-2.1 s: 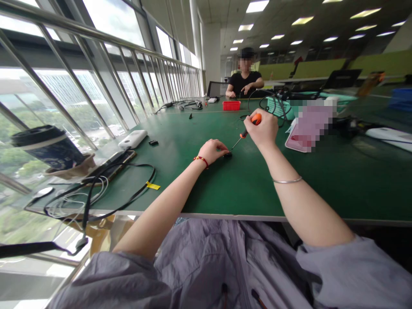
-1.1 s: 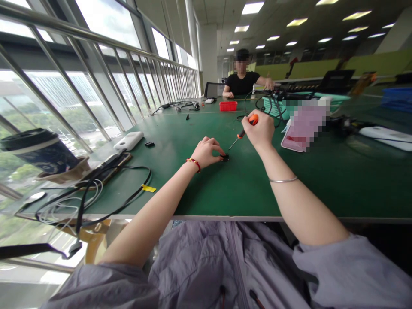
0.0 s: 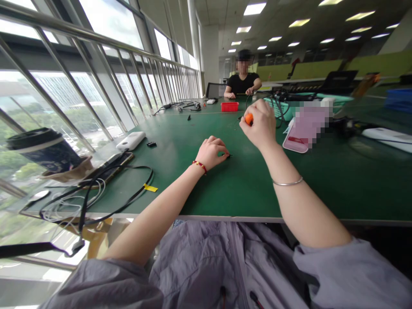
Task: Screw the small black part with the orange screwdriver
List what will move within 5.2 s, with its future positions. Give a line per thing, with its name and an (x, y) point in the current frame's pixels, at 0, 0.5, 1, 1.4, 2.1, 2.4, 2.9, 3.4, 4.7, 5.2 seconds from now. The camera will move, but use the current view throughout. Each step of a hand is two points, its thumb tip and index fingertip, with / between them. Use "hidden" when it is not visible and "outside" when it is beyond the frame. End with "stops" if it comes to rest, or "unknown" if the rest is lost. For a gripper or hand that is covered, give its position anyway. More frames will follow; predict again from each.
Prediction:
orange screwdriver: (248, 119) (238, 144) (238, 143) (244, 133) (244, 134) (244, 132) (249, 121) (247, 123) (245, 130) (245, 131)
small black part: (227, 155) (227, 155) (227, 155) (226, 156) (226, 156) (207, 155) (174, 156) (175, 156) (230, 156) (232, 156)
left hand: (228, 155)/(228, 156) (226, 153)/(228, 154) (226, 156)/(227, 155) (226, 157)/(226, 156) (225, 157)/(225, 156) (205, 156)/(205, 156) (171, 152)/(169, 152) (175, 155)/(172, 155) (229, 160)/(229, 155) (230, 157)/(230, 156)
right hand: (242, 119)/(242, 120) (232, 154)/(230, 154) (234, 153)/(231, 153) (238, 138)/(237, 139) (238, 139)/(237, 140) (240, 137)/(238, 135) (246, 127)/(243, 122) (244, 129)/(243, 125) (242, 114)/(243, 110) (243, 114)/(243, 110)

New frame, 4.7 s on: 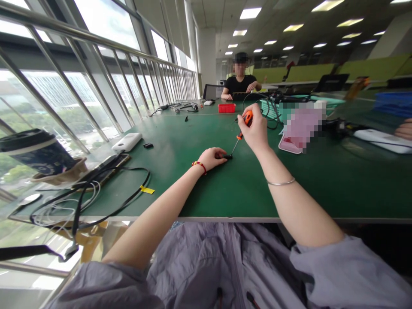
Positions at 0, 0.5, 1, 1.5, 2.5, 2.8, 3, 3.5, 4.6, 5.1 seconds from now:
right hand: (239, 116)/(239, 112) (239, 116)/(239, 112) (236, 119)/(239, 115) (235, 121)/(240, 113) (235, 123)/(240, 120) (234, 125)/(239, 126) (234, 127)/(239, 124) (233, 126)/(238, 127) (232, 129)/(236, 129) (232, 129)/(234, 128)

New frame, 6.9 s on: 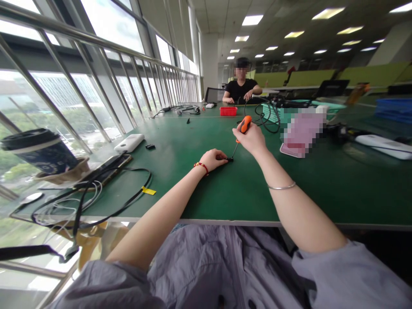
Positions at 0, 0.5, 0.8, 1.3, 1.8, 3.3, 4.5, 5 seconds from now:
right hand: (233, 131)/(238, 132) (233, 131)/(238, 131) (234, 133)/(237, 131) (228, 131)/(232, 133) (227, 133)/(233, 136) (227, 132)/(233, 139) (227, 130)/(232, 132) (229, 134)/(233, 130)

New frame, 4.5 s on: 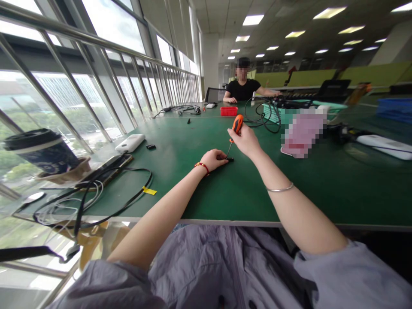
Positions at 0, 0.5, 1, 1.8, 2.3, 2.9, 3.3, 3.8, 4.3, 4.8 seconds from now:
orange screwdriver: (234, 135) (234, 135) (234, 133) (235, 136) (235, 136) (234, 134) (239, 134) (249, 134) (244, 136) (235, 149)
right hand: (228, 130)/(232, 132) (229, 134)/(233, 130) (228, 131)/(234, 127) (228, 132)/(233, 129) (227, 132)/(231, 131) (227, 135)/(230, 130) (233, 128)/(234, 133) (244, 130)/(245, 134) (234, 139)/(234, 141) (227, 157)/(228, 154)

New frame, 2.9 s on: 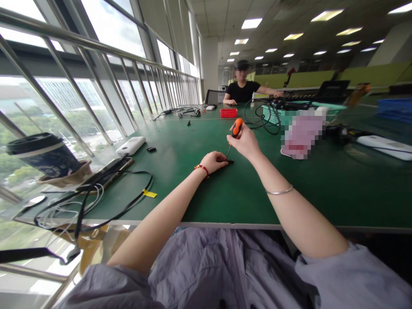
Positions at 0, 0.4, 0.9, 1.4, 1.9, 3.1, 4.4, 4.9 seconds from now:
orange screwdriver: (234, 136) (239, 136) (249, 136) (244, 138) (235, 151) (236, 153) (232, 156) (239, 145)
right hand: (227, 137)/(230, 132) (233, 130)/(234, 135) (244, 132)/(245, 136) (234, 141)/(234, 143) (227, 159)/(228, 156) (230, 161)/(230, 157) (228, 163)/(228, 159) (231, 148)/(233, 149)

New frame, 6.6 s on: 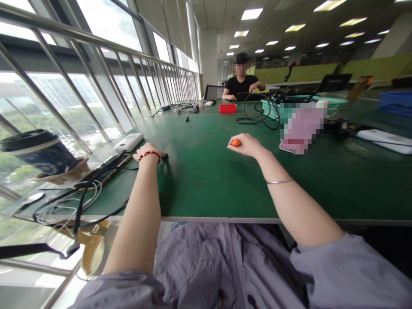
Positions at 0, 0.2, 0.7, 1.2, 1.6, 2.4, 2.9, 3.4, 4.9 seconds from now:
orange screwdriver: (236, 142) (236, 143) (236, 141) (245, 126) (249, 128) (242, 132) (239, 132) stops
small black part: (166, 156) (166, 156) (166, 157) (232, 162) (233, 161) (231, 161) (231, 161) (228, 159) (227, 158)
left hand: (170, 154)/(155, 153) (169, 155)/(155, 153) (171, 155)/(158, 154) (233, 164)/(233, 161) (231, 161)/(229, 159) (230, 162)/(229, 161) (229, 161)/(228, 161) (227, 159)/(227, 159) (224, 159)/(225, 159)
right hand: (229, 148)/(229, 148) (229, 148)/(229, 148) (228, 146)/(229, 147) (236, 126)/(238, 130) (244, 119)/(245, 126) (236, 124)/(237, 131) (233, 128)/(236, 120) (234, 128)/(235, 123) (232, 123)/(236, 126)

